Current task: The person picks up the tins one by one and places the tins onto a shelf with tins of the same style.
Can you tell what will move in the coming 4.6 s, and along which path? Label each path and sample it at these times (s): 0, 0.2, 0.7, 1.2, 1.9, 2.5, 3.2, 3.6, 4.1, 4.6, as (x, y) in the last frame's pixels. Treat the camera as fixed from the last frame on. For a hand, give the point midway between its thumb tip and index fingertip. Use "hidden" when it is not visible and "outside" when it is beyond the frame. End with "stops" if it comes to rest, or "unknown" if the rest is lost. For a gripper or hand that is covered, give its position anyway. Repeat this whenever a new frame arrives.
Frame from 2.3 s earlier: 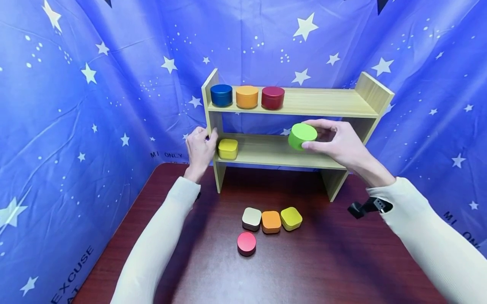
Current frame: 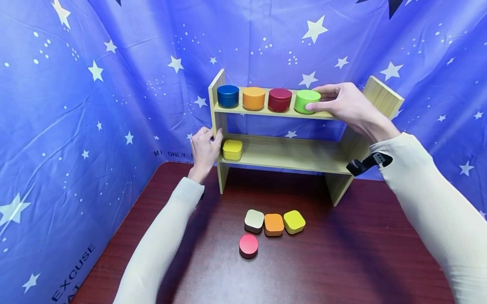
right hand: (313, 98) (317, 100) (328, 105) (336, 118) (316, 156) (282, 197) (267, 232) (262, 240) (253, 244) (250, 247)

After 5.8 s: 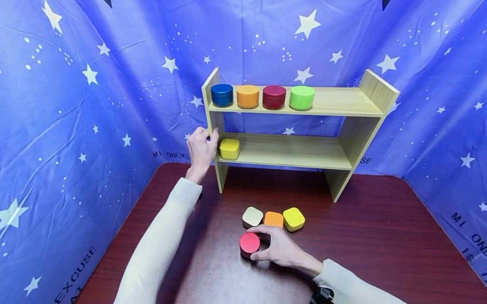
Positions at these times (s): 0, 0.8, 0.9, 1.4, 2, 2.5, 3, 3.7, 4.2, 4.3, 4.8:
red round tin: (250, 245) (262, 228) (264, 225) (279, 203) (294, 182) (304, 161) (317, 145) (341, 113) (344, 102) (343, 100) (338, 100)
right hand: (252, 248) (264, 230) (266, 227) (280, 204) (296, 181) (306, 160) (318, 144) (343, 112) (346, 99) (345, 97) (340, 96)

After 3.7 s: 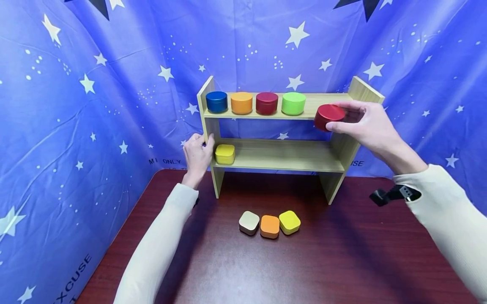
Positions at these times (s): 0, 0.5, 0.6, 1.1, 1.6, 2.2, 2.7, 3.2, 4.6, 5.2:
red round tin: (330, 117) (332, 107) (332, 105) (327, 105) (324, 105) stops
right hand: (332, 116) (335, 104) (333, 102) (329, 101) (327, 102) (328, 103) (335, 104) (346, 112) (328, 162) (320, 178)

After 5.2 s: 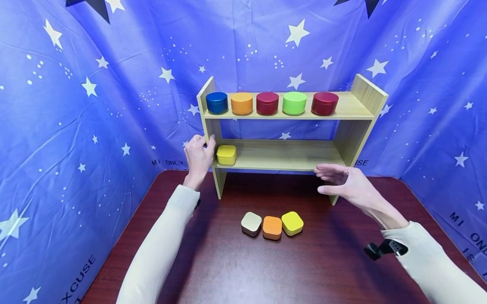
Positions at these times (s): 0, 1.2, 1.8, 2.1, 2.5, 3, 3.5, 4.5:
right hand: (322, 179) (309, 204) (305, 216) (302, 221) (300, 224) (297, 224) (297, 224) (300, 221)

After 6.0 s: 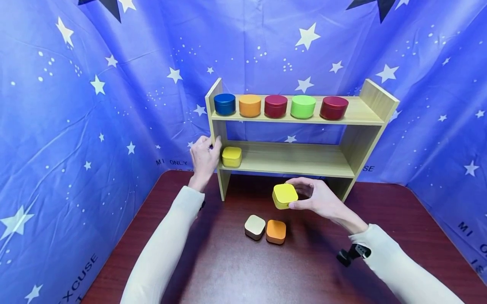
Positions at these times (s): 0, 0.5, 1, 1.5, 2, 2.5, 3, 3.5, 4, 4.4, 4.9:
yellow square tin: (285, 196) (282, 186) (275, 180) (263, 173) (255, 161) stops
right hand: (292, 196) (289, 185) (281, 180) (270, 172) (261, 160) (260, 157) (261, 155) (268, 162) (275, 170) (277, 179) (278, 188)

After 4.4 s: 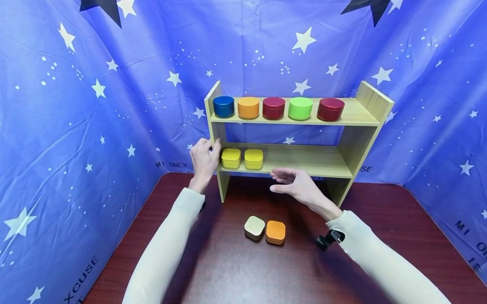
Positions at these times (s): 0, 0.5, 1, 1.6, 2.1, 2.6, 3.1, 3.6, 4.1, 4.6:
orange square tin: (275, 232) (275, 232) (275, 232) (275, 232) (275, 233) (275, 234) (274, 235) (274, 235) (276, 229) (278, 217)
right hand: (275, 180) (277, 189) (277, 201) (275, 219) (277, 229) (277, 235) (277, 237) (276, 236) (278, 231) (279, 218)

